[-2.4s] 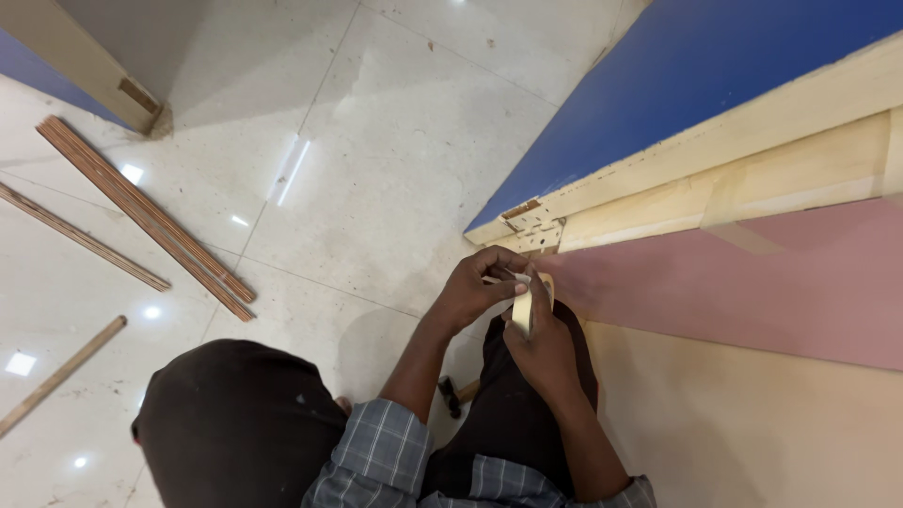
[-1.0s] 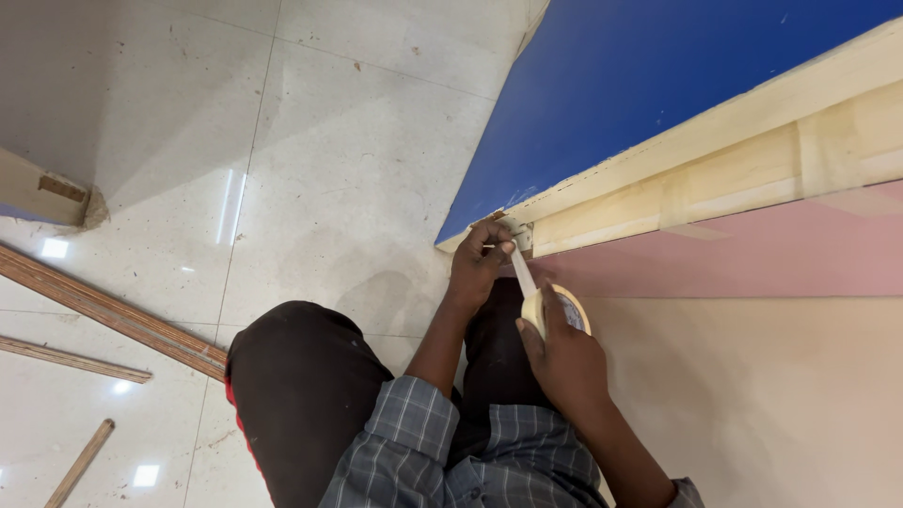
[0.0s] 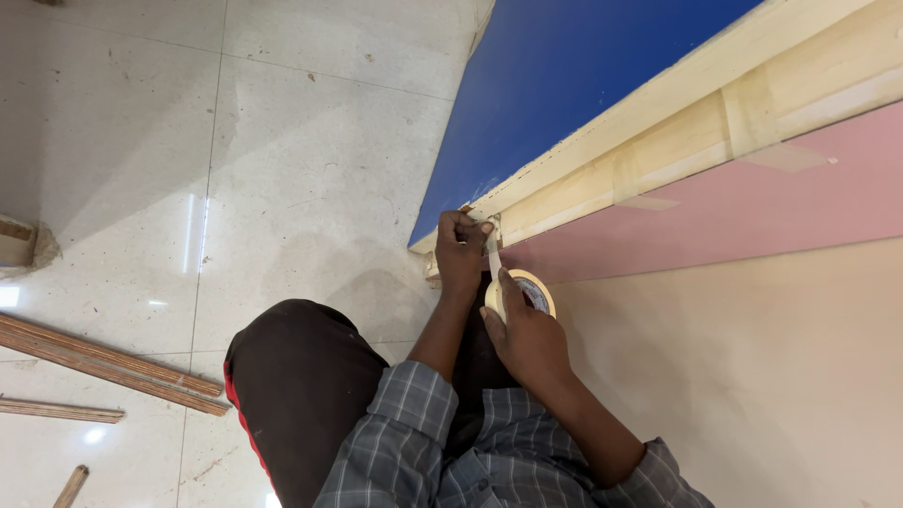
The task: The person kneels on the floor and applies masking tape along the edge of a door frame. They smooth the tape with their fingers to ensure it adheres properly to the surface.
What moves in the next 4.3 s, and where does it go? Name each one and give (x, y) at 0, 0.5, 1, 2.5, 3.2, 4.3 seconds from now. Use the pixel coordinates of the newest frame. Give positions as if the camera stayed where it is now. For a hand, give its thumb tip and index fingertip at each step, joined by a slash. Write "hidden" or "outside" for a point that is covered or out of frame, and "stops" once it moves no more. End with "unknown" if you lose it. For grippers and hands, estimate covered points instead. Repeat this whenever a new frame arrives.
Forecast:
roll of masking tape: (521, 299) (520, 297) (509, 295) (546, 278) (555, 298) (577, 284)
left hand: (488, 224)/(474, 224) (484, 257)/(493, 226) (487, 262)/(494, 229) (484, 258)/(487, 227) (486, 258)/(490, 227) (513, 253)/(496, 227)
right hand: (484, 314)/(506, 268) (489, 301)/(516, 257) (489, 286)/(509, 279) (510, 267)/(528, 265) (516, 279)/(529, 283) (533, 261)/(547, 262)

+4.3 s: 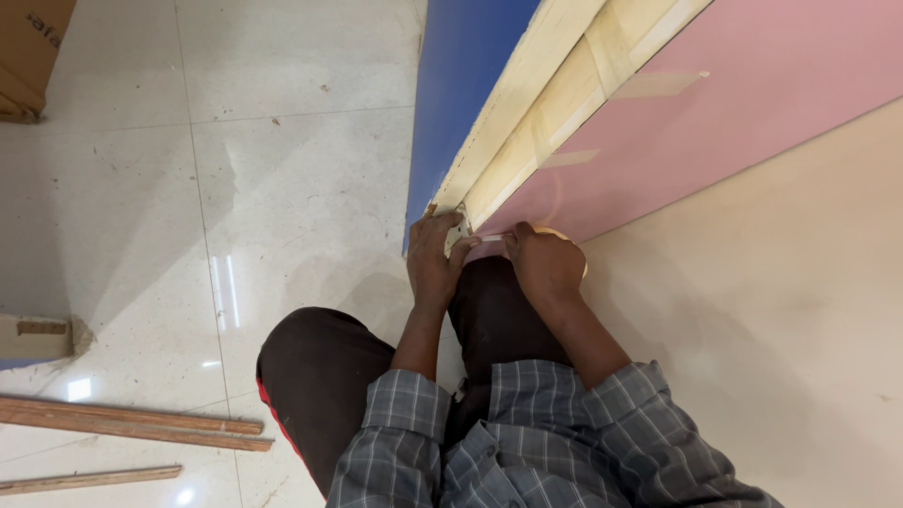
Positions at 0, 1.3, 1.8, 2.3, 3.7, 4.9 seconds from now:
roll of masking tape: (555, 254) (514, 279) (565, 298) (523, 296) (500, 284) (495, 274)
left hand: (480, 239)/(457, 217) (494, 237)/(455, 216) (499, 241)/(457, 216) (505, 274)/(498, 253) (457, 220)/(447, 223) (460, 229)/(457, 202)
right hand: (505, 241)/(521, 239) (521, 235)/(518, 240) (571, 262)/(565, 260) (514, 299)/(509, 271) (471, 306)/(478, 270) (465, 296)/(471, 263)

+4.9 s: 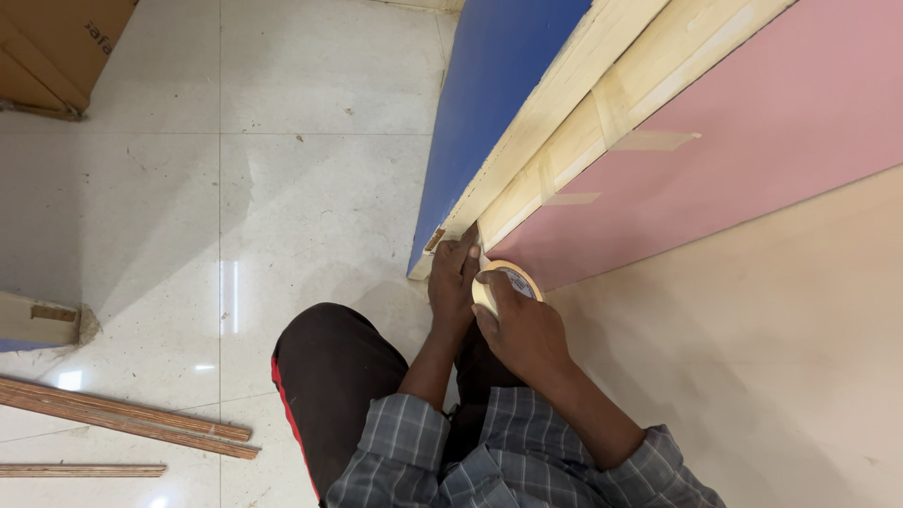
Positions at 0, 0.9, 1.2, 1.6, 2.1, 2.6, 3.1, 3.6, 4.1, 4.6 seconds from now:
roll of masking tape: (506, 291) (497, 315) (495, 301) (521, 293) (549, 274) (548, 268) (532, 285) (517, 300) (534, 327) (533, 336)
left hand: (477, 247)/(475, 223) (476, 268)/(471, 225) (478, 268)/(474, 227) (481, 269)/(472, 227) (485, 266)/(472, 225) (489, 266)/(470, 226) (503, 259)/(467, 229) (508, 257)/(468, 233) (527, 263)/(473, 237) (530, 255)/(476, 238)
right hand: (476, 309)/(485, 279) (487, 302)/(492, 275) (486, 295)/(493, 281) (493, 289)/(513, 277) (513, 269)/(530, 267) (515, 258)/(533, 263) (516, 260)/(522, 260) (533, 256)/(524, 261) (541, 295)/(532, 295) (526, 314)/(519, 305)

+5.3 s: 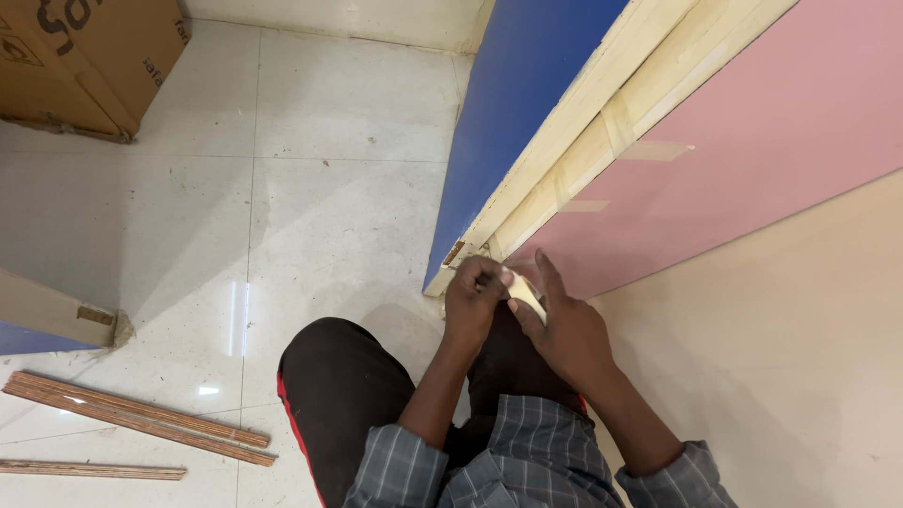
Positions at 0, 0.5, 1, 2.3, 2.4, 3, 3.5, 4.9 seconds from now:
roll of masking tape: (526, 299) (546, 304) (540, 292) (543, 293) (540, 293) (528, 320) (521, 325) (567, 291)
left hand: (507, 274)/(502, 277) (499, 238)/(486, 230) (501, 230)/(487, 232) (508, 263)/(494, 228) (504, 263)/(493, 228) (500, 276)/(496, 224) (502, 270)/(495, 223) (506, 269)/(494, 227)
right hand: (513, 309)/(538, 257) (514, 312)/(535, 265) (505, 301)/(526, 258) (506, 302)/(520, 263) (505, 303)/(523, 264) (509, 298)/(514, 276) (509, 285)/(527, 277) (539, 289)/(549, 287)

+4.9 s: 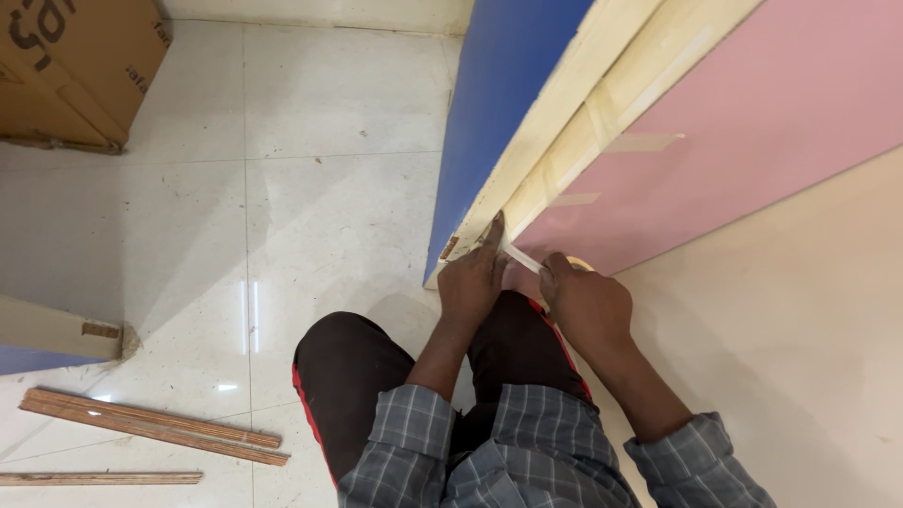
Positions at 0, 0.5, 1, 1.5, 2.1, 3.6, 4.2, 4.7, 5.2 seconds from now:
roll of masking tape: (570, 277) (595, 254) (591, 280) (587, 302) (561, 313) (555, 273) (568, 294) (569, 285) (565, 286)
left hand: (508, 257)/(495, 215) (522, 255)/(499, 215) (543, 248)/(499, 224) (550, 251)/(494, 224) (539, 250)/(481, 235) (534, 267)/(527, 260) (507, 220)/(494, 210) (516, 213)/(505, 212) (512, 210)/(497, 212)
right hand: (542, 275)/(552, 273) (557, 250)/(572, 251) (555, 249)/(562, 250) (604, 268)/(595, 267) (558, 296)/(555, 271) (532, 298)/(542, 236) (534, 309)/(556, 255) (527, 304)/(548, 252) (523, 305)/(541, 253)

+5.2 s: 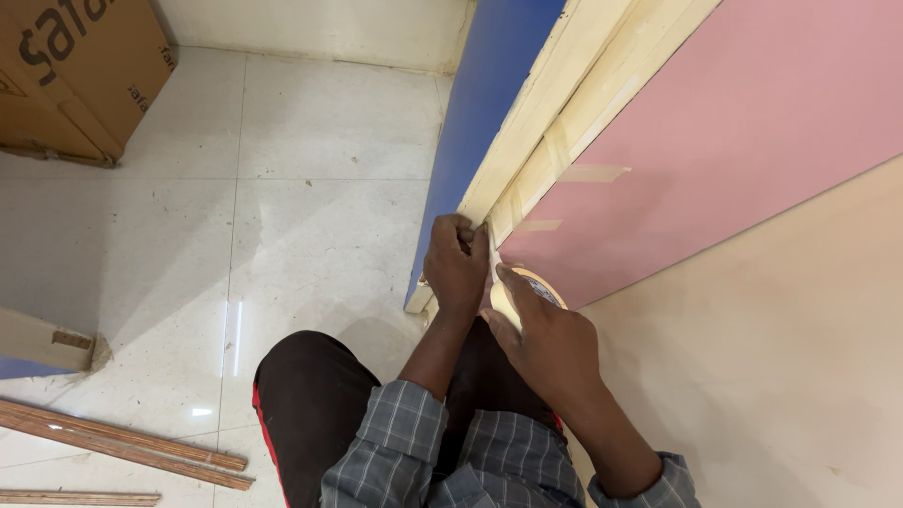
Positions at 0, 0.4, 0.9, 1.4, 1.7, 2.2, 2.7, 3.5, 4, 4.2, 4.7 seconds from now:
roll of masking tape: (526, 299) (521, 302) (517, 303) (526, 326) (530, 325) (518, 329) (513, 330) (560, 273) (545, 299) (545, 299) (536, 308)
left hand: (483, 227)/(469, 229) (482, 247)/(483, 226) (493, 288)/(482, 220) (490, 269)/(488, 220) (493, 271)/(491, 222) (494, 264)/(487, 219) (486, 255)/(486, 217) (497, 268)/(480, 223) (519, 256)/(483, 228) stops
right hand: (486, 316)/(504, 266) (485, 314)/(504, 267) (487, 310)/(514, 266) (505, 288)/(509, 270) (502, 277)/(504, 277) (500, 278)/(519, 269) (502, 279)/(511, 282) (529, 266)/(542, 265) (530, 260)/(539, 263) (530, 258)/(534, 257) (565, 272)/(550, 272)

